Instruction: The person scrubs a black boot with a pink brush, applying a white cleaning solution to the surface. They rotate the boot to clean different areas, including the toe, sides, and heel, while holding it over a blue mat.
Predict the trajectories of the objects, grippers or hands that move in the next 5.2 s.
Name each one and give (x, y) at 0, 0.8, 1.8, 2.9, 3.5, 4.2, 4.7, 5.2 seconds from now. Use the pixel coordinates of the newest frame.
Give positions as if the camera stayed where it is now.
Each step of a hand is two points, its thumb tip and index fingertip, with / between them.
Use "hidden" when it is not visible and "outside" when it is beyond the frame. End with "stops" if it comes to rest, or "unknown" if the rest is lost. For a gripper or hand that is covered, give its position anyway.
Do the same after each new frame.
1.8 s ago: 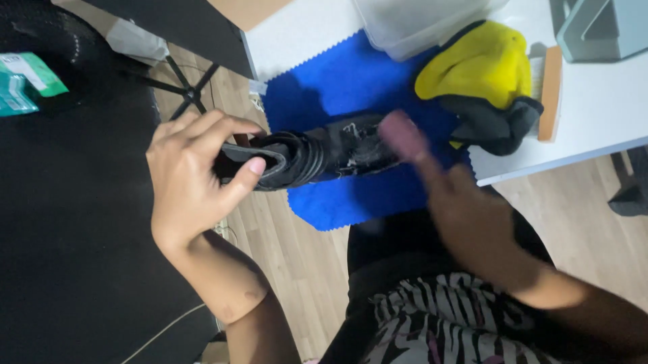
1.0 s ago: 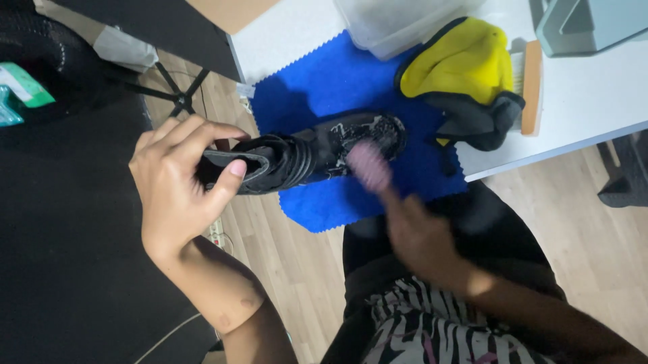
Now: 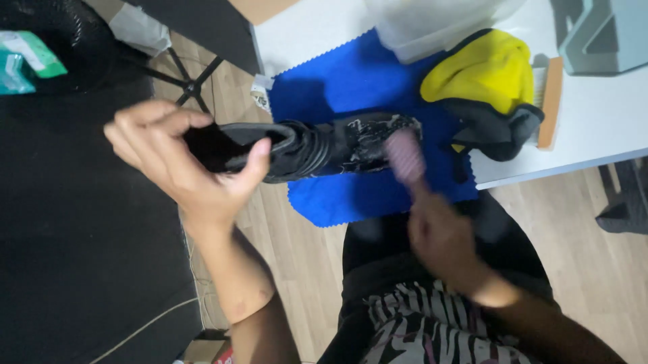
black leather boot: (306, 150) (280, 142) (313, 139) (311, 140) (294, 163) (269, 178) (261, 179) (251, 171)
pink scrub brush: (412, 172) (511, 132) (396, 187) (368, 160) (366, 151) (348, 160) (334, 175) (356, 180)
left hand: (266, 140)/(203, 127) (183, 121)/(176, 145) (286, 137)/(265, 170) (282, 142)/(270, 174) (220, 204)/(217, 223) (211, 211)/(196, 247) (213, 207)/(203, 239) (220, 181)/(205, 217)
right hand: (416, 211)/(413, 181) (508, 185)/(516, 150) (411, 228)/(411, 228) (377, 192)/(376, 186) (378, 171)/(382, 178) (377, 188)/(359, 169) (363, 204)/(345, 181) (391, 200)/(383, 194)

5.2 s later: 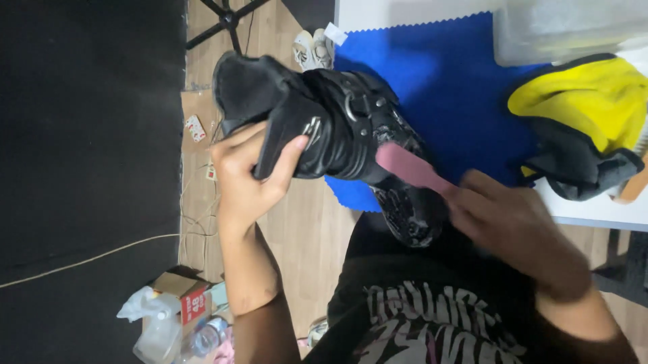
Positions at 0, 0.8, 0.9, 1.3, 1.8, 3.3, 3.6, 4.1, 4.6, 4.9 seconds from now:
black leather boot: (336, 131) (341, 140) (342, 137) (346, 136) (350, 136) (345, 147) (342, 141) (342, 141) (340, 142) (336, 144)
pink scrub brush: (419, 173) (412, 137) (391, 174) (425, 137) (424, 150) (444, 178) (438, 184) (435, 183) (431, 248) (436, 164)
left hand: (300, 132)/(271, 166) (306, 133)/(268, 169) (304, 132)/(266, 168) (312, 131)/(270, 169) (324, 128)/(290, 161) (285, 146)/(247, 183) (283, 145)/(267, 182) (286, 142)/(268, 179) (283, 148)/(252, 186) (281, 149)/(252, 188)
right hand: (451, 205)/(446, 196) (438, 113)/(433, 125) (411, 152)/(412, 154) (458, 117)/(456, 112) (464, 130)/(461, 130) (448, 209)/(449, 215) (440, 216)/(449, 227) (439, 214)/(445, 224) (451, 278)/(453, 270) (443, 192)/(450, 201)

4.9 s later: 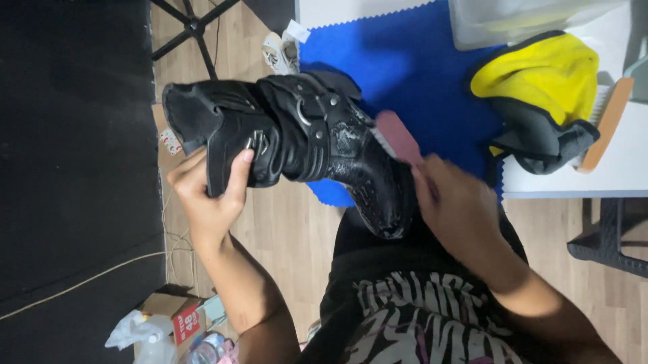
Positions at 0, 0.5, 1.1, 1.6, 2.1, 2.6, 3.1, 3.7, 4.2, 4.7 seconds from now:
black leather boot: (302, 138) (299, 137) (296, 132) (304, 134) (325, 145) (337, 139) (332, 142) (326, 141) (304, 145) (300, 149)
pink scrub brush: (407, 150) (425, 178) (428, 174) (499, 189) (456, 175) (435, 214) (413, 179) (427, 206) (412, 206) (389, 178)
left hand: (245, 148)/(219, 191) (256, 146)/(245, 175) (259, 143)/(246, 173) (253, 138)/(250, 168) (283, 125)/(273, 152) (295, 115)/(286, 153) (294, 121)/(287, 132) (292, 123)/(285, 150) (285, 130)/(284, 148) (285, 133)/(285, 138)
right hand: (416, 177)/(424, 186) (434, 209)/(437, 202) (435, 200)/(442, 202) (523, 223)/(520, 226) (473, 207)/(471, 202) (441, 253)/(441, 242) (420, 203)/(422, 213) (435, 242)/(431, 224) (427, 242)/(426, 238) (406, 209)/(412, 208)

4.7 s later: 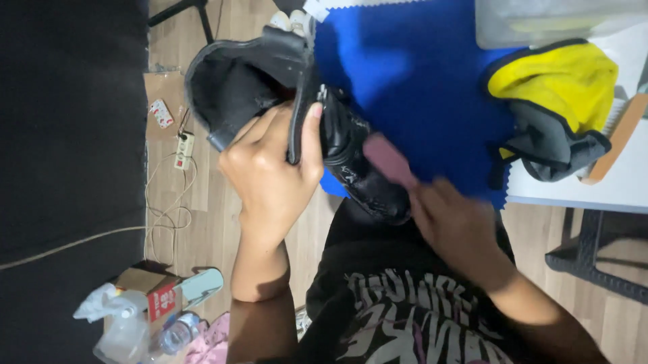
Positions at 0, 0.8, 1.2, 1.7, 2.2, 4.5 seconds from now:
black leather boot: (324, 126) (330, 118) (332, 120) (339, 121) (335, 120) (327, 108)
pink scrub brush: (398, 170) (385, 178) (372, 166) (351, 192) (382, 202) (377, 175)
left hand: (311, 106)/(308, 112) (324, 102)/(307, 116) (322, 110)/(303, 133) (328, 106)/(314, 124) (325, 101)/(309, 119) outside/(103, 337)
right hand: (412, 203)/(417, 202) (423, 181)/(403, 176) (416, 161)/(394, 165) (388, 192)/(366, 189) (417, 207)/(406, 207) (417, 191)/(389, 173)

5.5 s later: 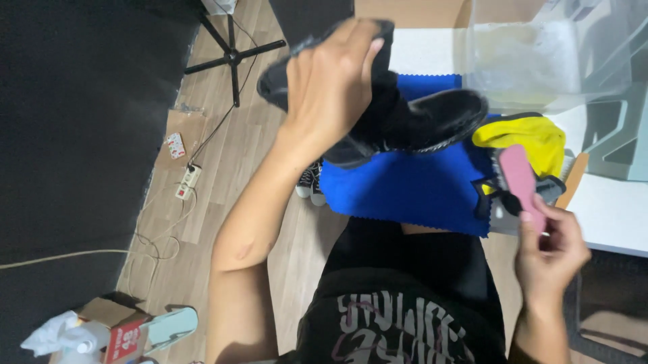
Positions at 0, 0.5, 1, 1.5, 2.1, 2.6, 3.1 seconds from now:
black leather boot: (383, 109) (388, 123) (391, 127) (392, 130) (385, 125) (355, 116) (323, 127)
pink scrub brush: (522, 190) (427, 163) (468, 158) (475, 150) (451, 154) (521, 176) (407, 170)
left hand: (373, 43)/(368, 36) (419, 58)/(391, 73) (420, 60)/(394, 74) (421, 63)/(397, 76) (414, 55)/(395, 69) (368, 47)/(342, 62) (329, 46)/(309, 59)
right hand: (528, 212)/(535, 203) (412, 195)/(416, 190) (472, 186)/(473, 184) (475, 172)/(478, 163) (456, 175)/(453, 167) (521, 204)/(527, 198) (431, 178)/(422, 175)

